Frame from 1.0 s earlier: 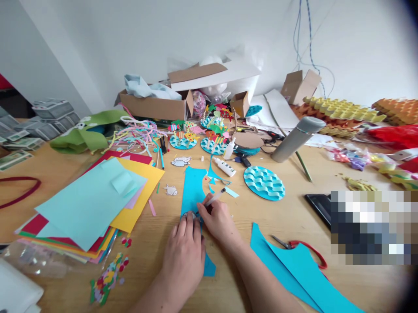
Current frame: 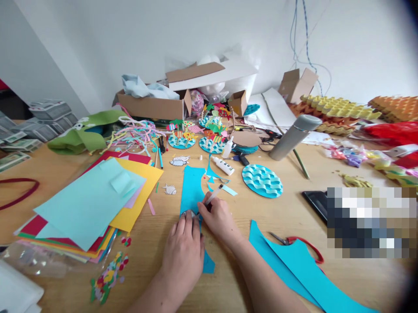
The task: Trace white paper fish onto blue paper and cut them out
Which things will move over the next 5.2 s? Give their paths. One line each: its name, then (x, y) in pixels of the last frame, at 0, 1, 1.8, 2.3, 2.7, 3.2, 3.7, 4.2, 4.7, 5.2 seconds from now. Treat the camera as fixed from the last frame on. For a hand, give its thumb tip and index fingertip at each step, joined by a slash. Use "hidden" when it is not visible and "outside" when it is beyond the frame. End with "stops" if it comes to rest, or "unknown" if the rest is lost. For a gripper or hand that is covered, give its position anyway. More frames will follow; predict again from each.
pen with black tip: (211, 197) (213, 205) (218, 203) (218, 203) (219, 206) (219, 205) (219, 206) stops

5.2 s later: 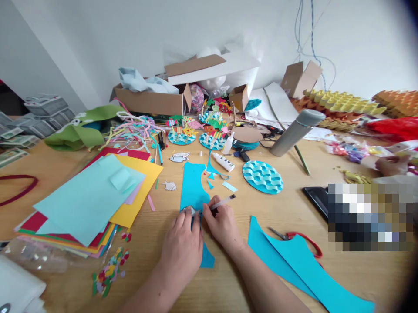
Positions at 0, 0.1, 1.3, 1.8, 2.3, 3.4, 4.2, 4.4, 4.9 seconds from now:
pen with black tip: (217, 204) (218, 204) (218, 217) (206, 216) (204, 214) (205, 220) (208, 220) (208, 220) (208, 207)
left hand: (197, 229)/(199, 214) (197, 228)/(199, 214) (198, 229)/(199, 213) (200, 229)/(200, 213) (186, 217)/(193, 217) (188, 207)/(191, 199) (193, 217)/(196, 223) (192, 227)/(197, 217) (203, 235)/(195, 213)
right hand: (204, 204)/(207, 212) (204, 204)/(207, 212) (209, 202)/(203, 205) (207, 207)/(202, 211) (207, 207)/(202, 213) (204, 208)/(203, 216) (206, 209)/(203, 216) (205, 209)/(203, 216) (196, 199)/(195, 206)

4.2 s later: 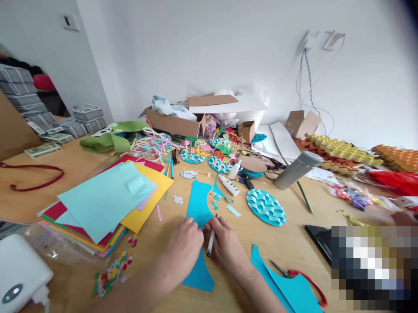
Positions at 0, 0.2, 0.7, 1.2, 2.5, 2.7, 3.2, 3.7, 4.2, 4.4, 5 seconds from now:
pen with black tip: (212, 239) (212, 240) (214, 225) (201, 205) (197, 207) (197, 207) (195, 209) (195, 209) (196, 208) (196, 209) (220, 203)
left hand: (196, 234)/(199, 241) (195, 244)/(200, 235) (204, 256)/(198, 231) (210, 257)/(199, 236) (210, 255)/(204, 234) (210, 253)/(202, 233) (209, 255)/(204, 235) (209, 256)/(204, 235) (209, 256)/(203, 236) (209, 255)/(203, 234) (194, 247)/(200, 234)
right hand: (211, 228)/(207, 234) (209, 228)/(207, 234) (204, 215)/(201, 222) (186, 204)/(190, 217) (186, 208)/(191, 219) (186, 208)/(191, 219) (185, 209)/(191, 221) (185, 209)/(190, 220) (185, 210)/(191, 221) (185, 209)/(191, 221) (207, 196)/(209, 203)

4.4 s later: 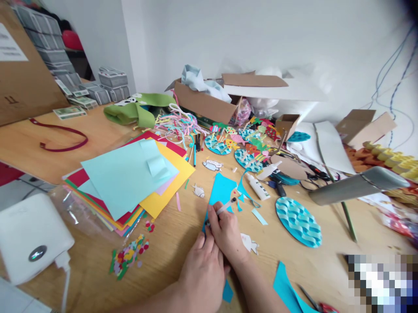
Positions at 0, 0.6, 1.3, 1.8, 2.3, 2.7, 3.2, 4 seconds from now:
pen with black tip: (222, 209) (259, 212) (238, 253) (231, 260) (227, 261) (224, 264) (224, 266) (236, 260)
left hand: (228, 260)/(224, 235) (214, 249)/(220, 235) (238, 233)/(234, 219) (262, 234)/(237, 225) (260, 240)/(241, 227) (260, 240)/(236, 230) unknown
right hand: (209, 206)/(214, 220) (244, 200)/(242, 208) (222, 244)/(218, 247) (217, 244)/(210, 240) (215, 243)/(208, 238) (215, 246)/(206, 238) (215, 248)/(206, 241) (221, 244)/(214, 242)

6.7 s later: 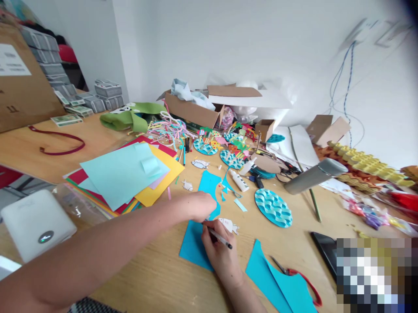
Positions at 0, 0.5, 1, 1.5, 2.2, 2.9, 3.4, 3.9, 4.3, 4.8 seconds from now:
pen with black tip: (219, 237) (221, 237) (221, 238) (222, 234) (225, 230) (227, 226) (228, 225) (229, 224) stops
right hand: (206, 227)/(202, 229) (207, 226)/(204, 230) (208, 227)/(205, 232) (210, 226)/(208, 232) (212, 224)/(211, 229) (214, 221)/(214, 227) (214, 219)/(214, 226) (216, 219)/(216, 226) stops

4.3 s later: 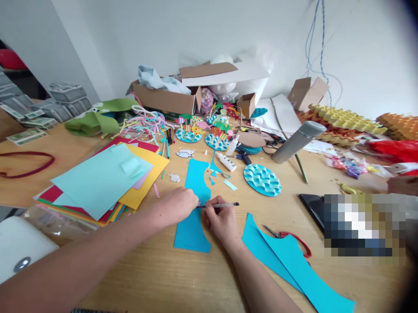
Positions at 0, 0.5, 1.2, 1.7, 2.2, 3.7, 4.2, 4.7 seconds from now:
pen with black tip: (219, 205) (220, 205) (219, 206) (220, 205) (220, 203) (211, 209) (211, 209) (241, 207)
left hand: (188, 205)/(188, 213) (189, 203)/(189, 213) (188, 203)/(187, 212) (189, 204)/(188, 212) (188, 205)/(188, 213) (188, 205)/(189, 211) (193, 204)/(192, 209) (192, 203)/(197, 209)
right hand: (206, 203)/(207, 210) (208, 203)/(208, 208) (205, 205)/(207, 211) (206, 204)/(207, 209) (207, 203)/(208, 207) (208, 205)/(201, 204) (208, 206)/(202, 206) (228, 197)/(217, 195)

